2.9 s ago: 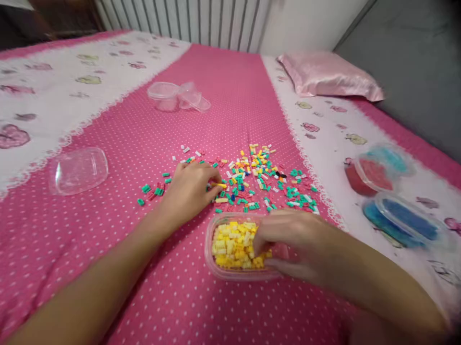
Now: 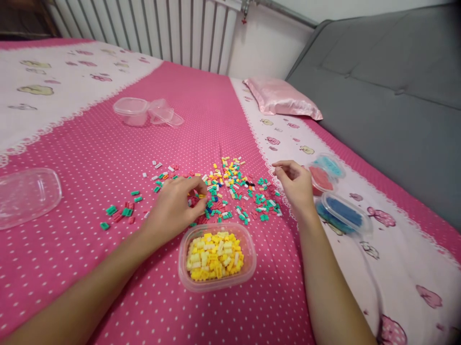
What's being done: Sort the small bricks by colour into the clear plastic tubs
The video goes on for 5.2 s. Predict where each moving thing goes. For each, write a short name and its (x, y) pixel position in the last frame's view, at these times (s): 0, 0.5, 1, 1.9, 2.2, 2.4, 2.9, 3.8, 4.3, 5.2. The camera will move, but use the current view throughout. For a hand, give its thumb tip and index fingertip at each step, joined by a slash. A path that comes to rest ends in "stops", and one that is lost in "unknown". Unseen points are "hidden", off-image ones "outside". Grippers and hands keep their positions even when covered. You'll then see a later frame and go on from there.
left hand: (205, 197)/(205, 198) (228, 257)/(228, 256) (205, 190)/(203, 197) (200, 196)/(201, 199) (200, 197)/(201, 199) (202, 198)/(203, 201) (206, 201)/(206, 202) (202, 199)/(204, 202) (188, 185)/(189, 189) (167, 199)/(173, 205)
right hand: (276, 169)/(273, 165) (260, 177)/(256, 176) (231, 196)/(231, 196) (219, 199)/(218, 202) (231, 191)/(225, 188) (236, 192)/(231, 193) (223, 257)/(224, 266) (238, 190)/(235, 194) (226, 187)/(219, 190) (221, 192)/(216, 192)

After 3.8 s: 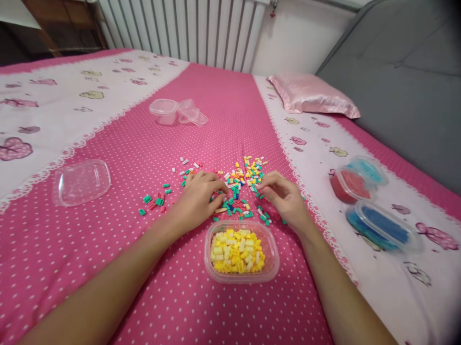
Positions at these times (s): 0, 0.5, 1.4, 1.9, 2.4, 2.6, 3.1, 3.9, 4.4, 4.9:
left hand: (225, 193)/(226, 196) (213, 179)/(213, 183) (195, 190)/(199, 197) (179, 226)/(190, 205) (235, 275)/(227, 216) (237, 271)/(229, 216) (242, 275)/(234, 220) (242, 160)/(240, 160) (242, 179)/(245, 179) (242, 180)/(244, 181)
right hand: (263, 187)/(258, 191) (249, 184)/(241, 186) (243, 188)/(238, 188) (262, 176)/(251, 180) (246, 203)/(246, 203) (246, 208)/(247, 209) (258, 243)/(252, 238) (265, 172)/(259, 172) (260, 187)/(266, 187) (227, 236)/(226, 246)

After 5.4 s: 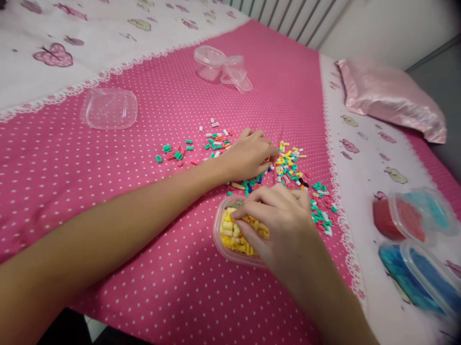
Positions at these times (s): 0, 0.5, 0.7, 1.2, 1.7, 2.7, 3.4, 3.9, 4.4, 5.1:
left hand: (270, 162)/(270, 165) (268, 162)/(270, 167) (270, 162)/(273, 164) (273, 167)/(274, 167) (276, 173)/(280, 171) (265, 210)/(270, 218) (265, 154)/(264, 159) (249, 143)/(251, 151) (255, 150)/(258, 156) (256, 151)/(257, 156)
right hand: (240, 213)/(239, 223) (252, 216)/(246, 224) (295, 183)/(286, 179) (284, 168)/(282, 167) (280, 170)/(283, 167) (287, 168)/(279, 168) (282, 195)/(279, 196) (277, 206)/(274, 206) (283, 169)/(280, 161) (284, 170)/(282, 167)

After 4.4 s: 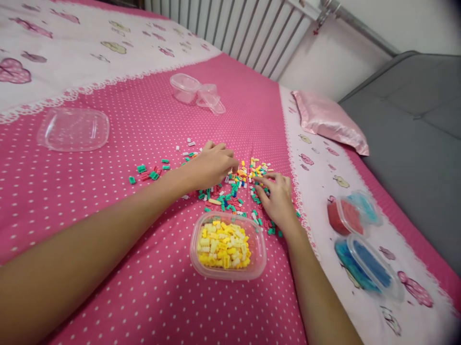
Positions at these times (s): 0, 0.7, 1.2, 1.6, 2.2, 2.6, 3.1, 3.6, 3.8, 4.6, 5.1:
small white brick: hidden hidden hidden hidden hidden (251, 177) (245, 177) (239, 177) (237, 177) (241, 184) (242, 184)
left hand: (230, 169)/(234, 174) (231, 171)/(233, 174) (230, 170)/(231, 172) (225, 166)/(228, 168) (227, 165)/(228, 168) (251, 180)/(246, 178) (232, 171)/(230, 171) (231, 173)/(230, 173) (232, 176)/(232, 176) (235, 183)/(234, 184) (234, 183)/(234, 186)
right hand: (256, 185)/(253, 178) (257, 186)/(255, 183) (259, 182)/(259, 178) (266, 179)/(262, 174) (255, 171)/(254, 172) (250, 177)/(251, 178) (253, 181)/(250, 184) (251, 189)/(252, 191) (252, 184)/(253, 186) (244, 186)/(246, 186) (248, 187)/(249, 187)

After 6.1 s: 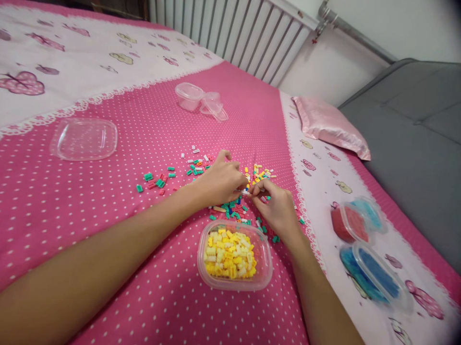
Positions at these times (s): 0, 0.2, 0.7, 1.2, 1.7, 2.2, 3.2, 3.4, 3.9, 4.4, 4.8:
left hand: (239, 188)/(237, 192) (241, 190)/(239, 193) (239, 188)/(239, 192) (244, 190)/(242, 190) (245, 192)/(241, 190) (248, 191)/(241, 193) (238, 188)/(235, 188) (238, 188)/(235, 189) (237, 189)/(235, 189) (243, 197)/(239, 196) (246, 197)/(240, 197)
right hand: (254, 197)/(255, 197) (255, 198)/(255, 199) (253, 198)/(253, 199) (253, 193)/(260, 198) (254, 194)/(260, 198) (258, 196)/(260, 200) (245, 211)/(244, 214) (247, 213)/(247, 217) (245, 210)/(245, 213) (249, 200)/(249, 202) (249, 196)/(253, 197)

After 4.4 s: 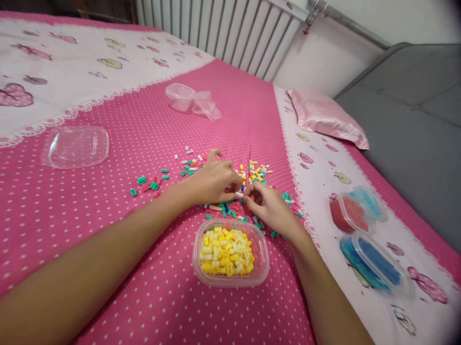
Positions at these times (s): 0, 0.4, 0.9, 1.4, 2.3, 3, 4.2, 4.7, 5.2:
left hand: (239, 195)/(234, 194) (241, 195)/(235, 195) (243, 193)/(237, 195) (249, 192)/(244, 194) (236, 178)/(234, 181) (232, 184)/(230, 188) (232, 187)/(229, 190) stops
right hand: (245, 198)/(245, 200) (244, 193)/(248, 195) (245, 193)/(250, 195) (250, 188)/(252, 195) (280, 185)/(275, 174) (264, 192)/(262, 195) (260, 183)/(256, 183) (217, 238)/(210, 243) (255, 193)/(248, 191)

